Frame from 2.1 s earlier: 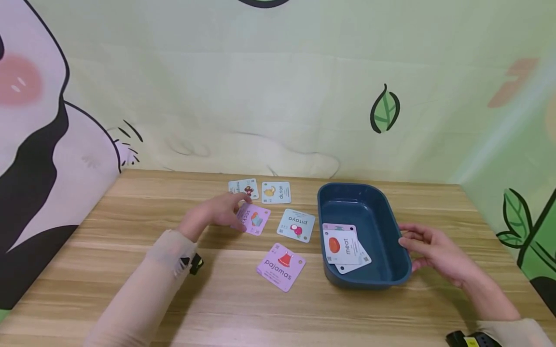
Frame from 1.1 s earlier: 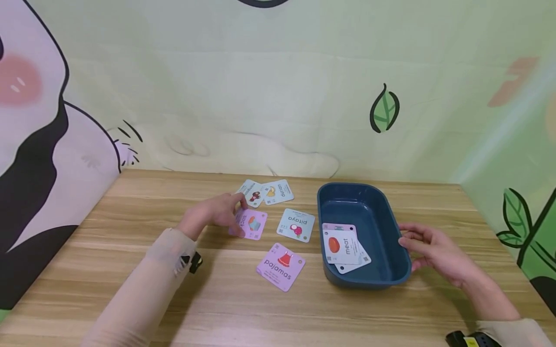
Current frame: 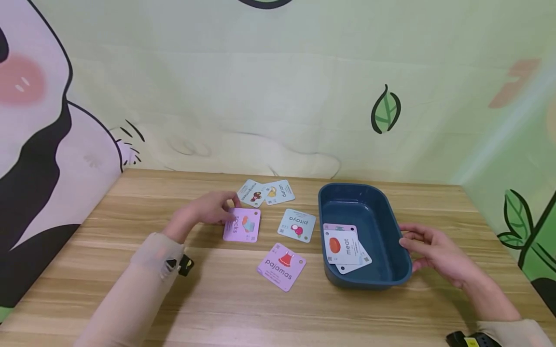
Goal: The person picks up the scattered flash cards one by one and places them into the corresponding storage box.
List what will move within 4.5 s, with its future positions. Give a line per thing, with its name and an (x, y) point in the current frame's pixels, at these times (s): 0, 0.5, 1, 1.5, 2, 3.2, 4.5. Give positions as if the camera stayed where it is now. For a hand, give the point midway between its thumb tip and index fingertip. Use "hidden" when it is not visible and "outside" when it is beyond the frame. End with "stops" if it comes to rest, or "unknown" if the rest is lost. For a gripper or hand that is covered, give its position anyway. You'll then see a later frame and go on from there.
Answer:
purple socks flash card: (242, 225) (247, 225) (258, 215) (276, 212) (301, 218) (340, 215) (345, 234)
left hand: (237, 211) (238, 210) (243, 206) (258, 208) (278, 214) (318, 210) (321, 206)

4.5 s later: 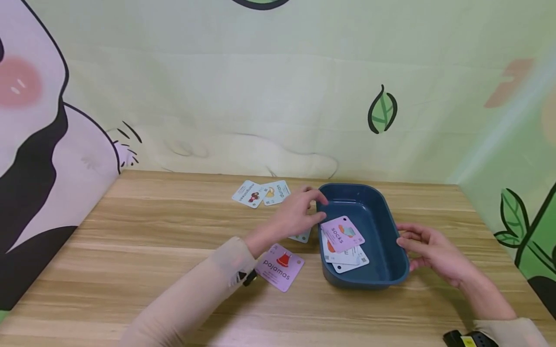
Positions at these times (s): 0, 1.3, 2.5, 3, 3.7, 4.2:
light blue mangosteen flash card: (250, 194) (250, 190) (246, 206) (242, 208) stops
left hand: (319, 207) (263, 202) (248, 207) (242, 199) stops

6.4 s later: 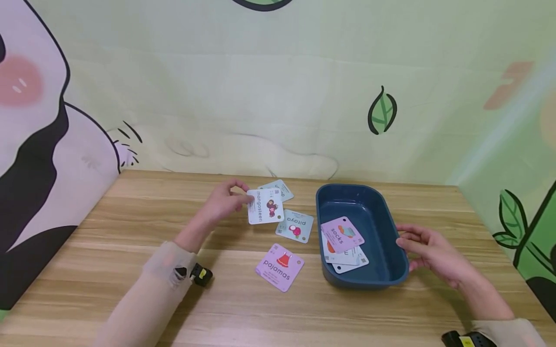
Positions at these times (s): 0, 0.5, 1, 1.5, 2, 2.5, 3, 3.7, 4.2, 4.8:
light blue mangosteen flash card: (265, 205) (284, 209) (309, 215) (334, 230) (346, 242) (346, 253) (346, 262) stops
left hand: (251, 193) (268, 195) (289, 200) (312, 212) (325, 221) (329, 231) (325, 225) (291, 233) (278, 246) (274, 247)

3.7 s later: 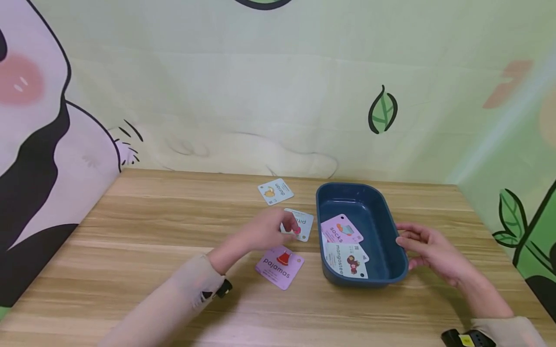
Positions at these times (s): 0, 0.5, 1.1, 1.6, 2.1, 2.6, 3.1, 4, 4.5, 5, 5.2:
purple pajamas flash card: (280, 266) (280, 266) (279, 265) (280, 265) (281, 261) (280, 255) (280, 252) (292, 227) (311, 224) (328, 230) (331, 230)
left hand: (292, 232) (278, 244) (274, 246) (274, 245) (273, 242) (272, 237) (272, 231) (276, 212) (290, 212) (303, 219) (306, 219)

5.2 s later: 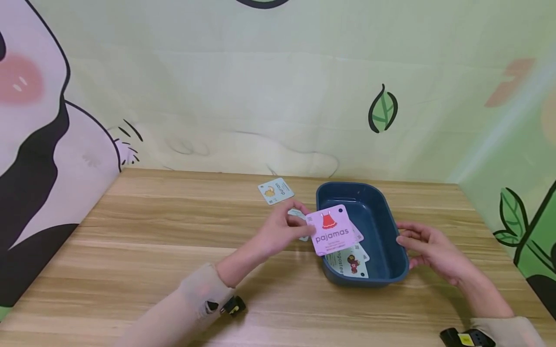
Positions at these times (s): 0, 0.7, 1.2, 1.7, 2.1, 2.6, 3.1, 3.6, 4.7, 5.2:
purple pajamas flash card: (331, 229) (343, 232) (342, 239) (341, 241) stops
left hand: (307, 219) (321, 218) (325, 225) (325, 225) (319, 216) (305, 211) (290, 210) (285, 211) (283, 216) (277, 208)

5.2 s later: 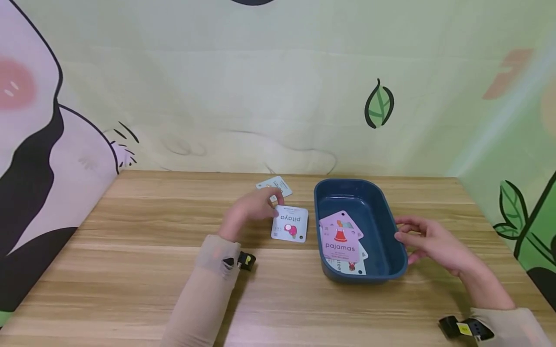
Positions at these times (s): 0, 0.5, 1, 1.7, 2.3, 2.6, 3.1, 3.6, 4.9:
light blue durian flash card: (275, 185) (275, 185) (275, 185) (275, 185) (275, 185) (275, 185) (275, 185) (283, 192) (278, 204)
light blue pitaya flash card: (290, 224) (286, 204) (295, 194) (329, 203) (336, 217) (334, 218) (341, 225) stops
left hand: (275, 207) (270, 192) (276, 184) (306, 192) (318, 205) (318, 206) (311, 200) (285, 191) (265, 203)

